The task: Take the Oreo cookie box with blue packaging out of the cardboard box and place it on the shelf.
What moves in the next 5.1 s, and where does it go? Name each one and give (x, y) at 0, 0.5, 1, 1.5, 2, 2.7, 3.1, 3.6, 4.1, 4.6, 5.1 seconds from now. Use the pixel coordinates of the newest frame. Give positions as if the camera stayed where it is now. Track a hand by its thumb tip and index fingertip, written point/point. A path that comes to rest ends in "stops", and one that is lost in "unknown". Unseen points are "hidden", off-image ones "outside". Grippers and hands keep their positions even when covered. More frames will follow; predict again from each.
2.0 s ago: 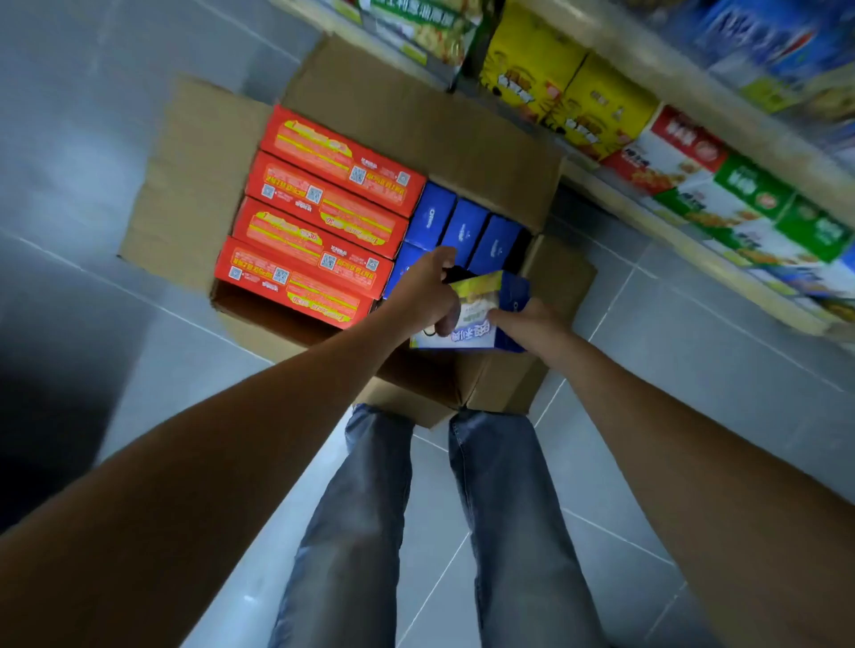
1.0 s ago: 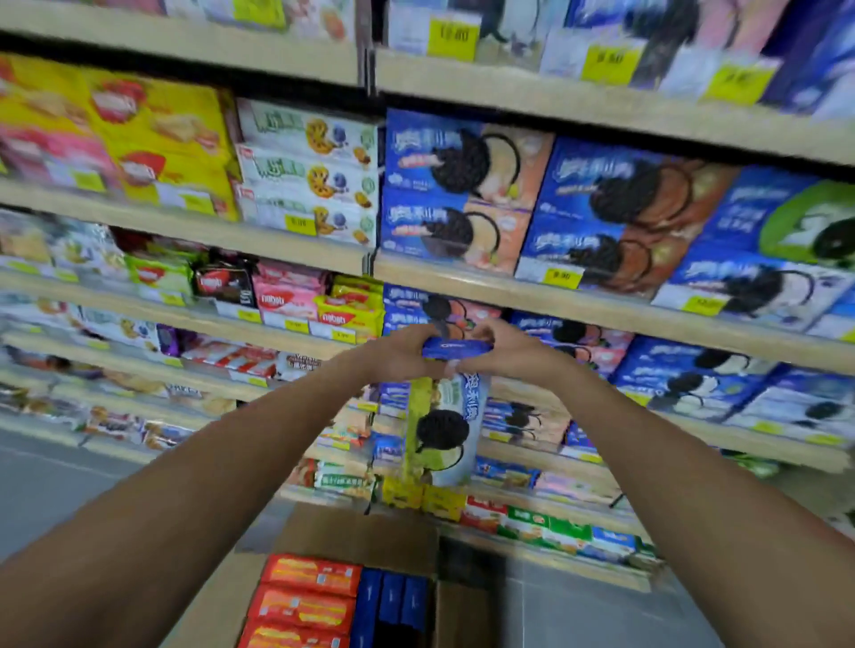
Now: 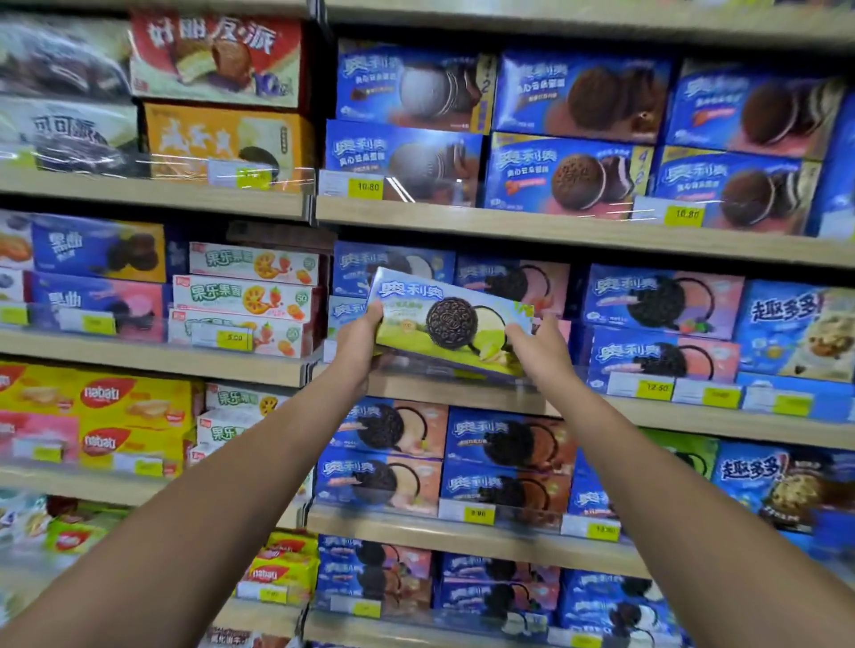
green and blue Oreo box: (452, 322) (456, 285) (498, 287) (516, 288) (520, 290) (518, 287) (526, 288) stops
left hand: (378, 303)/(390, 317) (398, 269)/(391, 283) (452, 284)/(431, 270) (454, 297)/(445, 282) (461, 309)/(457, 283) (463, 320)/(458, 297) (420, 361)/(425, 353) outside outside outside outside
right hand: (509, 322)/(535, 311) (509, 295)/(511, 296) (554, 290)/(563, 287) (554, 302)/(590, 277) (529, 309)/(534, 285) (514, 318)/(516, 297) (465, 363)/(458, 364) (380, 635)/(371, 646) outside outside outside

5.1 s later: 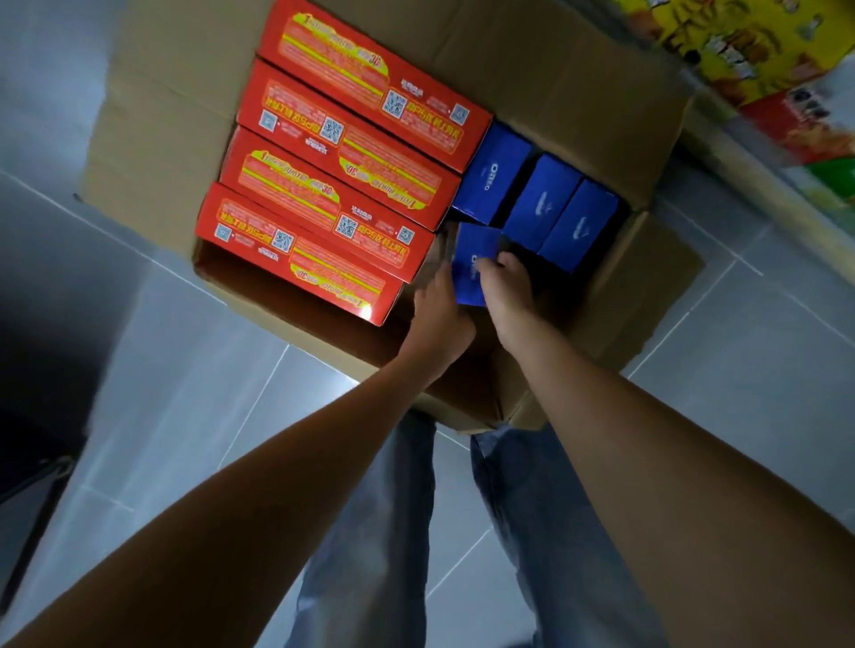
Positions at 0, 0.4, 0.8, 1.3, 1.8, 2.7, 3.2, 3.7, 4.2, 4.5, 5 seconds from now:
light blue Oreo box: (476, 263) (471, 270) (518, 280) hidden hidden hidden hidden hidden hidden hidden hidden
left hand: (461, 320)/(460, 260) (425, 314)/(442, 268) (443, 239)/(471, 169) unknown
right hand: (481, 263)/(490, 254) (464, 277)/(497, 260) (543, 281)/(577, 244) unknown

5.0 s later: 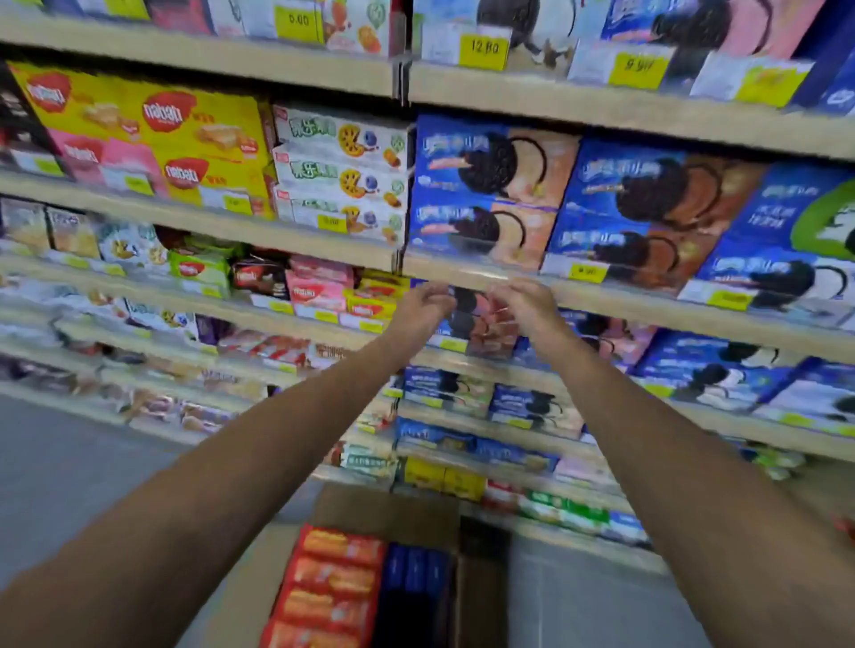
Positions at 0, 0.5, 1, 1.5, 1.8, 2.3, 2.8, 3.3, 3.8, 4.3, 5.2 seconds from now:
blue and pink Oreo box: (436, 575) (436, 575) (436, 575) (441, 571) (441, 569) (454, 543) (446, 475) (484, 344) (540, 16) outside outside
left hand: (451, 302)/(454, 293) (435, 514)/(431, 510) (428, 580)/(426, 567) (427, 592)/(428, 577) (417, 587)/(425, 577) (424, 544)/(430, 532) (462, 455)/(458, 407) (476, 293)/(470, 271) outside outside outside
right hand: (494, 293)/(490, 301) (453, 493)/(449, 497) (435, 561)/(441, 557) (432, 569)/(452, 566) (436, 573)/(447, 570) (461, 533)/(471, 523) (461, 445)/(470, 423) (481, 279)/(502, 250) (582, 3)/outside outside outside

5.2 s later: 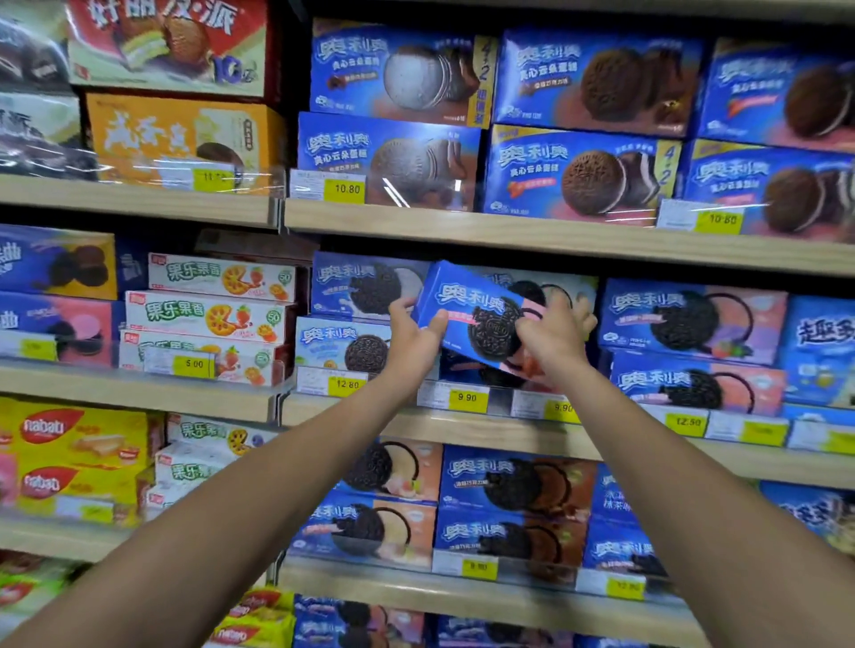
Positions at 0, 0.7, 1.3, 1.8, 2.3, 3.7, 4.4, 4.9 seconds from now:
blue and pink Oreo box: (488, 322) (513, 353) (512, 355) (512, 369) (514, 371) hidden hidden hidden
left hand: (441, 311)/(418, 301) (461, 345)/(440, 333) (445, 358)/(429, 328) (449, 368)/(434, 325) (439, 371)/(433, 323) outside outside outside
right hand: (522, 326)/(543, 299) (512, 347)/(527, 318) (499, 343)/(513, 312) (506, 361)/(523, 335) (505, 361)/(523, 337) outside outside outside

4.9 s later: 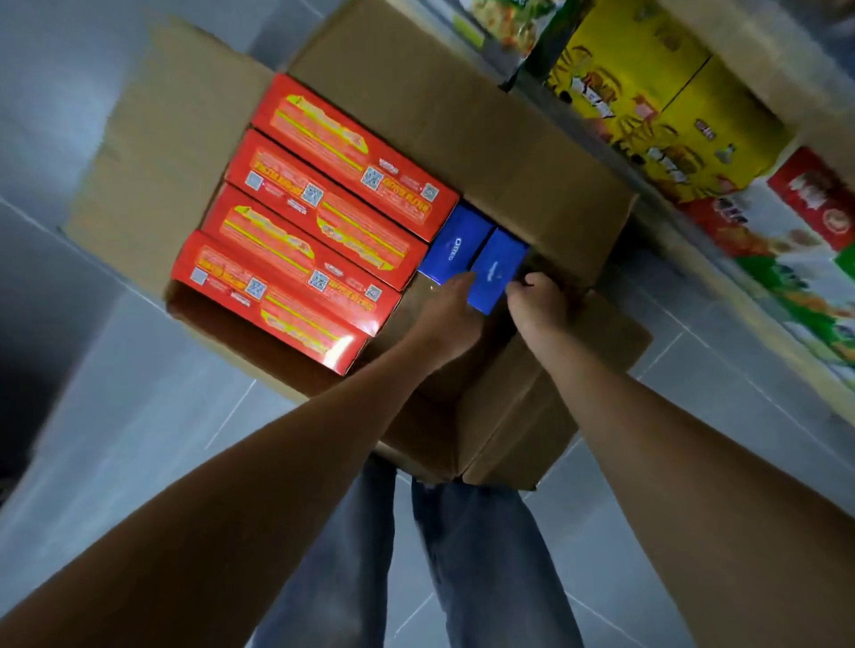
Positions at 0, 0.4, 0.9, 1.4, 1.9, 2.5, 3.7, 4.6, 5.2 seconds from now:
blue Oreo box with milk splash: (496, 271) (511, 287) (533, 317) hidden hidden hidden hidden hidden hidden
left hand: (473, 312)/(470, 268) (455, 318)/(473, 293) (459, 294)/(492, 258) unknown
right hand: (514, 281)/(516, 283) (505, 291)/(535, 289) (566, 316)/(598, 300) unknown

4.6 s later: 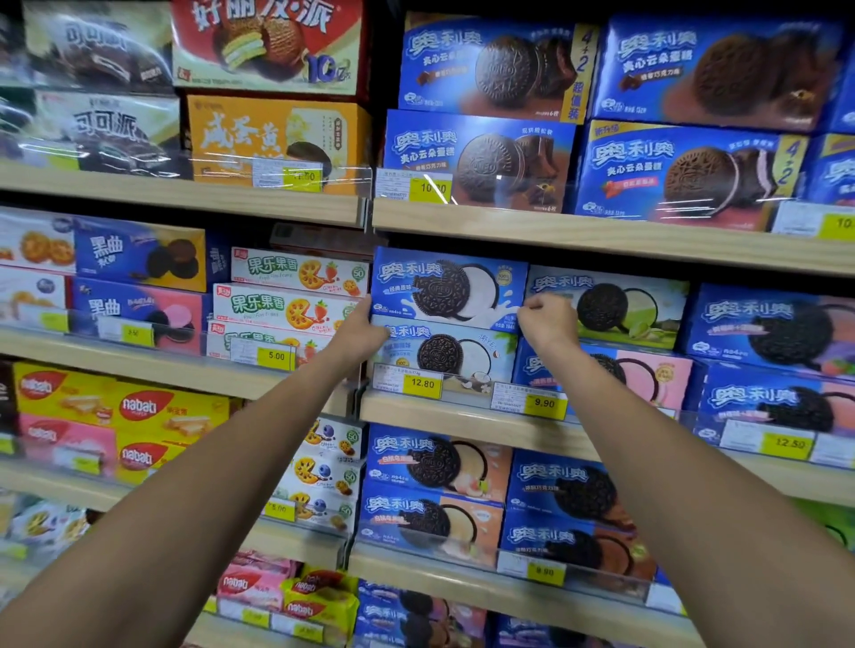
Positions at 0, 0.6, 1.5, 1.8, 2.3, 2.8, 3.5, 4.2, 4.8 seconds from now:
green and blue Oreo box: outside outside outside outside outside outside outside outside (454, 537)
left hand: (385, 334)/(384, 303) (406, 383)/(401, 366) outside outside outside outside outside outside (358, 534)/(371, 551)
right hand: (533, 316)/(525, 317) (503, 375)/(486, 382) outside outside outside outside outside outside (532, 556)/(538, 566)

